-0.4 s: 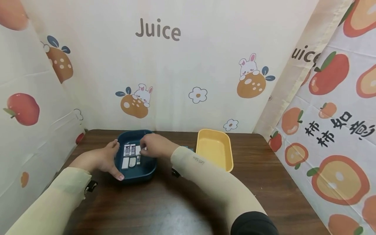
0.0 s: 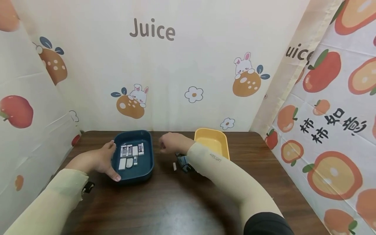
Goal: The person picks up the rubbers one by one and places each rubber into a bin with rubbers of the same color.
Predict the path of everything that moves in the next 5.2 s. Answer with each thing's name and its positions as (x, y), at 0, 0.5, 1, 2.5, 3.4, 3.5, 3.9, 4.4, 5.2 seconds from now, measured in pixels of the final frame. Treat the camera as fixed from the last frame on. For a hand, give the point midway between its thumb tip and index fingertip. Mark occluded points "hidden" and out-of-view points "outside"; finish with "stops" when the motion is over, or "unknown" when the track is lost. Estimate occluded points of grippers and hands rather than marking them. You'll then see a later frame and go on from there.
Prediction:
small white eraser: (175, 166) (175, 166) (172, 166) hidden hidden hidden (141, 161) stops
left hand: (117, 161) (116, 161) (117, 161) (117, 161) (117, 160) (117, 160) (117, 160) (116, 161) (140, 148)
right hand: (160, 152) (176, 168) (172, 168) (138, 159) (138, 161) (138, 161) (137, 161) (147, 150) (217, 152)

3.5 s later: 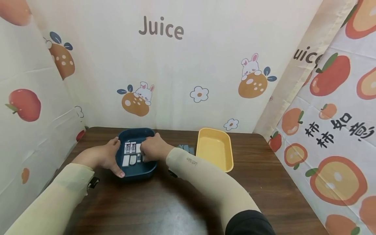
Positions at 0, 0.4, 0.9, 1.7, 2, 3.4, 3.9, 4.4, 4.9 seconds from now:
grey-blue eraser: hidden hidden hidden (183, 150) (183, 150) (187, 150) (197, 144) (213, 141) hidden
left hand: (121, 157) (121, 157) (121, 157) (144, 146) (170, 153) (188, 154) (199, 146) (213, 144) (217, 141)
right hand: (142, 159) (141, 159) (151, 148) (220, 153) (224, 157) stops

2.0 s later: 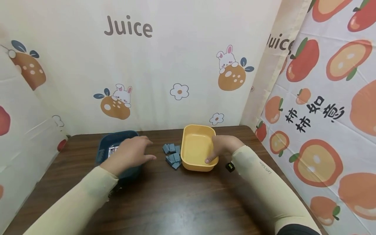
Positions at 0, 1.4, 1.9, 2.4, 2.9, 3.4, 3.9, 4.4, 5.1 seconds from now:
grey-blue eraser: (166, 149) (172, 149) (181, 142) (197, 137) hidden hidden hidden (202, 141) (202, 141)
left hand: (153, 153) (173, 153) (183, 143) (197, 139) (202, 136) (204, 142) (203, 143) (186, 127) (166, 148)

